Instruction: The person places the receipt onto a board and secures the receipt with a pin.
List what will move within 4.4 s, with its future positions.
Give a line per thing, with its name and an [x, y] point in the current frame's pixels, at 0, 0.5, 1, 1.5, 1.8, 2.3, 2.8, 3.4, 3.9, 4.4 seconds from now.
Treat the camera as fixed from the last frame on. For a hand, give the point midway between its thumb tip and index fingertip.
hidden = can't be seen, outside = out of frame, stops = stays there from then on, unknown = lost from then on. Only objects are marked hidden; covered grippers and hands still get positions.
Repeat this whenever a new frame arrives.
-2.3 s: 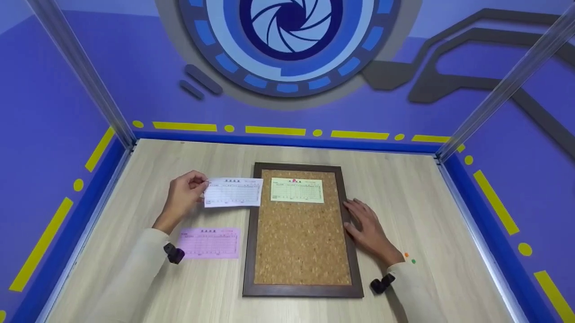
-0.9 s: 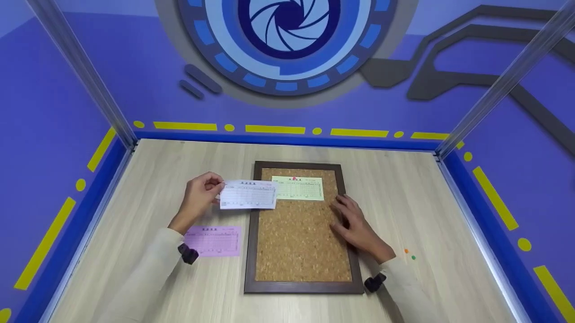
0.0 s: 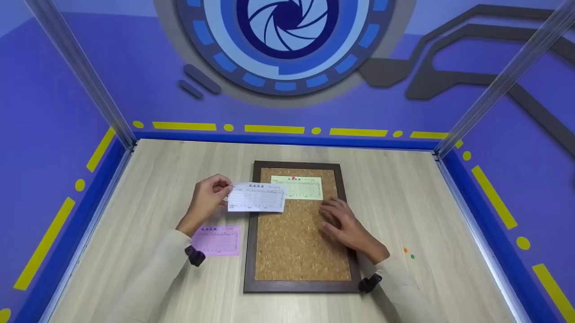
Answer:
white receipt: [256, 197] [264, 198] [271, 200] [278, 204] [282, 206] [289, 208] [294, 209] stops
left hand: [236, 190] [243, 191] [249, 194] [256, 198] [259, 199] [266, 203] [271, 202] [274, 203] stops
right hand: [323, 219] [317, 220] [313, 221] [310, 218] [310, 218] [317, 221] [323, 222] [327, 223] stops

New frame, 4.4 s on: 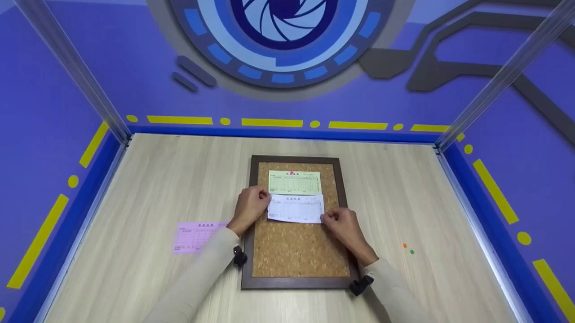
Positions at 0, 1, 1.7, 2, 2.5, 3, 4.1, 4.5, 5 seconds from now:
left hand: [273, 200] [273, 200] [273, 199] [273, 200] [274, 200] [275, 203] [279, 211] [277, 209] [278, 206]

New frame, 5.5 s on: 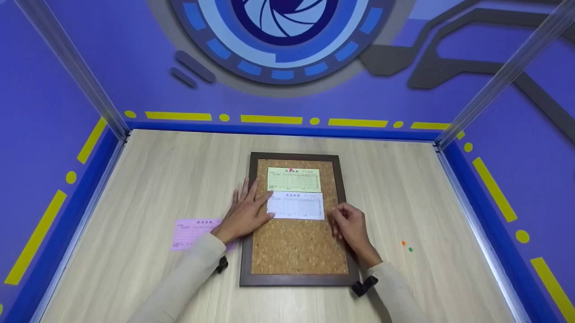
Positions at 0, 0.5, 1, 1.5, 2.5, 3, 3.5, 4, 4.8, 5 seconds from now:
green push pin: [411, 249] [411, 249] [411, 249] hidden hidden hidden [416, 252] [419, 253] [422, 260] [425, 261]
right hand: [335, 216] [339, 216] [366, 217] [379, 222] [393, 233] [401, 240] [405, 247] [415, 252] [422, 258] [424, 262]

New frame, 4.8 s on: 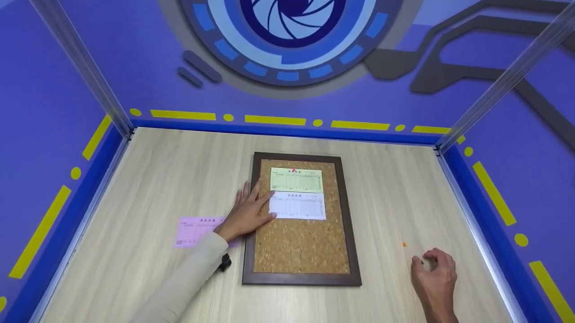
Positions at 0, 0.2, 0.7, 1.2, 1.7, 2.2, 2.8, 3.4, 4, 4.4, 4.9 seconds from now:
green push pin: [422, 261] [425, 262] hidden hidden hidden hidden hidden [367, 218] [353, 213] [341, 210] [335, 206]
right hand: [422, 260] [424, 263] [426, 265] [407, 247] [395, 236] [388, 234] [375, 228] [368, 220] [355, 216] [344, 212] [337, 209]

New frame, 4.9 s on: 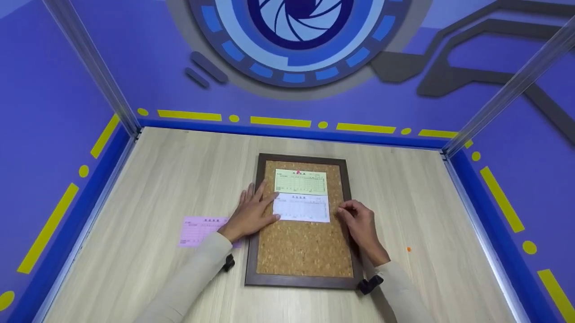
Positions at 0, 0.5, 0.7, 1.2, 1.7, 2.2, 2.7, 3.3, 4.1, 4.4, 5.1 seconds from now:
green push pin: [339, 209] [334, 206] [331, 204] [323, 199] [315, 200] [310, 201] [306, 201] [299, 199] stops
right hand: [341, 211] [337, 208] [334, 207] [326, 204] [318, 204] [313, 206] [309, 206] [303, 204] [302, 199] stops

